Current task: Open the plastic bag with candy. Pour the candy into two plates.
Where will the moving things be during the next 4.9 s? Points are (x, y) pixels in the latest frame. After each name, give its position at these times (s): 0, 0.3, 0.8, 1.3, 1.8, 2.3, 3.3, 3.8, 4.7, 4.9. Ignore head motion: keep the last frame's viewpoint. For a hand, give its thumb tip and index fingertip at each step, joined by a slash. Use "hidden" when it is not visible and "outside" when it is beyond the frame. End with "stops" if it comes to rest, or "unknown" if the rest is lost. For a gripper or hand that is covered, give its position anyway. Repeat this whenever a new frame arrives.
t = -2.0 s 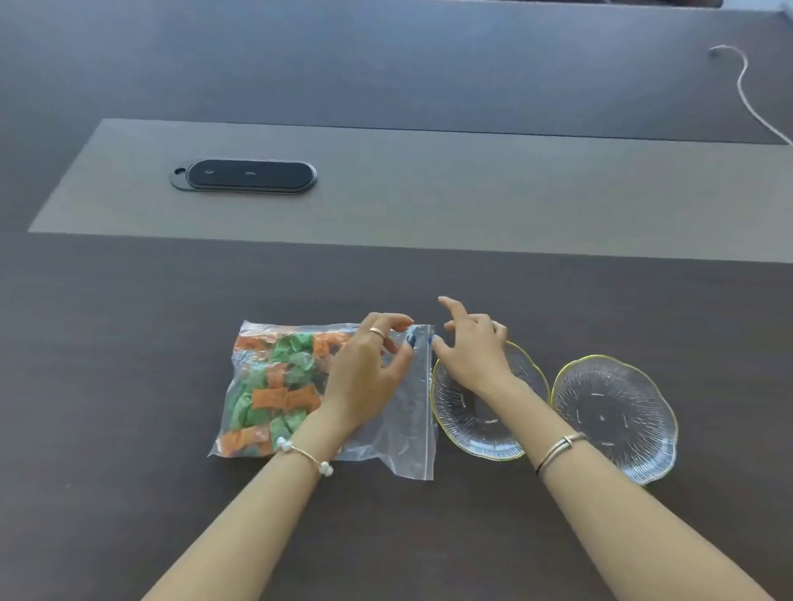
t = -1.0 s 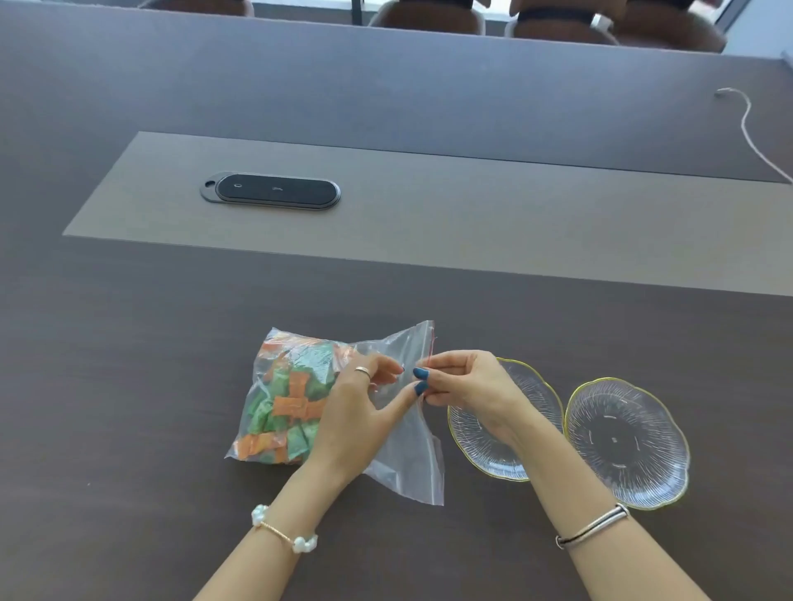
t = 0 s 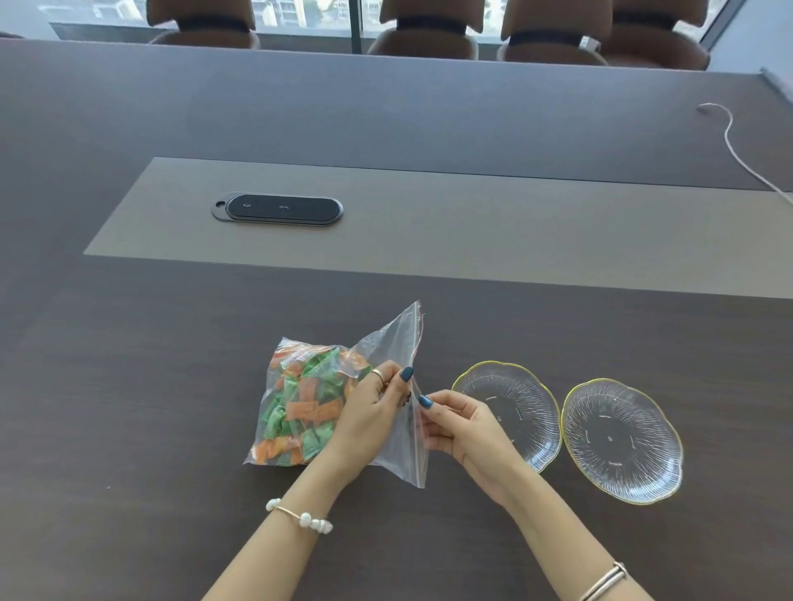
clear zip plastic candy bag: (338, 403) (338, 404) (373, 399) (371, 403) (385, 401) (426, 389) (432, 380) (406, 382) (561, 407) (626, 425)
left hand: (412, 369)/(408, 395) (409, 380)/(406, 401) (399, 354)/(395, 383) (294, 385)/(275, 392) (305, 362)/(309, 380) (341, 314)/(359, 323) (345, 288)/(368, 305) (300, 299)/(326, 309) (446, 315)/(468, 337) (542, 331)/(547, 353)
right hand: (419, 405)/(411, 411) (416, 392)/(418, 413) (464, 400)/(465, 383) (449, 361)/(441, 384) (471, 360)/(464, 367) (538, 378)/(530, 381) (540, 369)/(534, 373) (531, 352)/(523, 357) (717, 382)/(707, 383) (746, 404)/(738, 407)

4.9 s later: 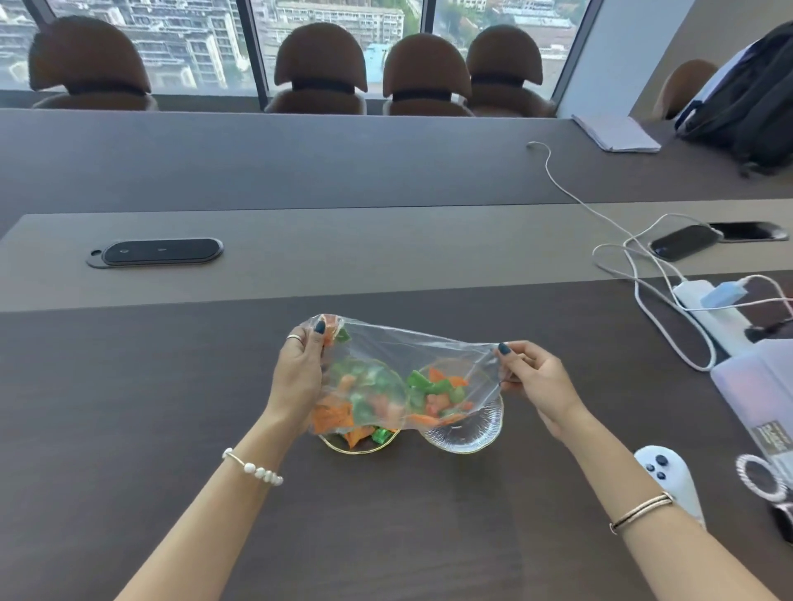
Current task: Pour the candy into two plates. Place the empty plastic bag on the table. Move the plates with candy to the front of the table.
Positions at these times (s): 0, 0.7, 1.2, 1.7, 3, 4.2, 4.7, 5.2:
clear zip plastic candy bag: (403, 377) (405, 364) (413, 381) (397, 392) (401, 353) (242, 365) (164, 405) (133, 409)
left hand: (325, 313)/(338, 331) (425, 273)/(426, 288) (423, 349)/(422, 300) (413, 324)/(409, 339) (444, 265)/(448, 265) (110, 337)/(112, 334) (36, 399)/outside (221, 357)/(217, 339)
right hand: (501, 352)/(495, 355) (495, 375)/(492, 378) (494, 379)/(488, 378) (493, 388)/(486, 379) (500, 388)/(494, 381) (325, 333)/(322, 328) (195, 364)/(223, 341) (367, 411)/(373, 396)

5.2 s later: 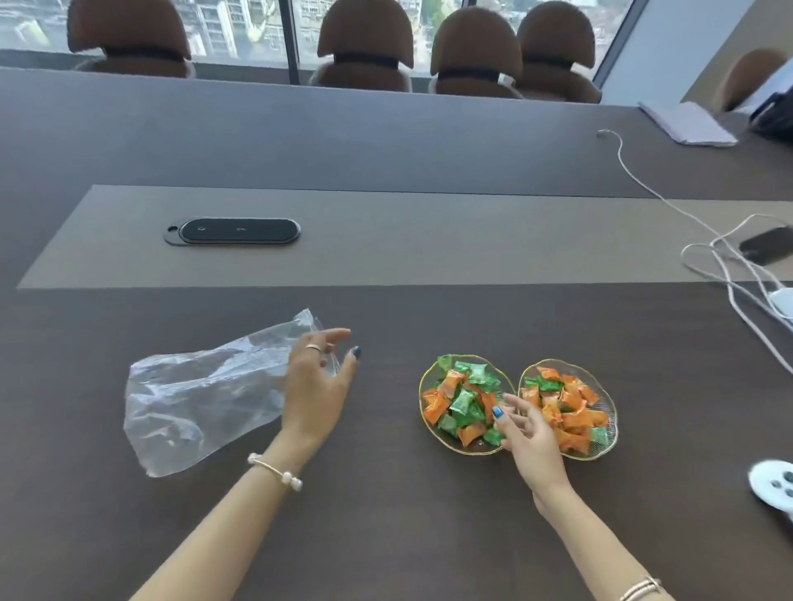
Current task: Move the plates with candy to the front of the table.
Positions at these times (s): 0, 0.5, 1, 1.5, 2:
gold-rimmed glass plate: (467, 404) (470, 405) (471, 358) (433, 232) (419, 234)
gold-rimmed glass plate: (567, 409) (563, 410) (562, 368) (510, 248) (494, 239)
left hand: (358, 351)/(354, 332) (432, 413)/(422, 399) (432, 382)/(430, 367) (406, 255)/(403, 245) (397, 253)/(393, 248)
right hand: (495, 413)/(499, 397) (610, 437)/(622, 423) (614, 386)/(607, 379) (543, 258)/(545, 256) (521, 251)/(523, 250)

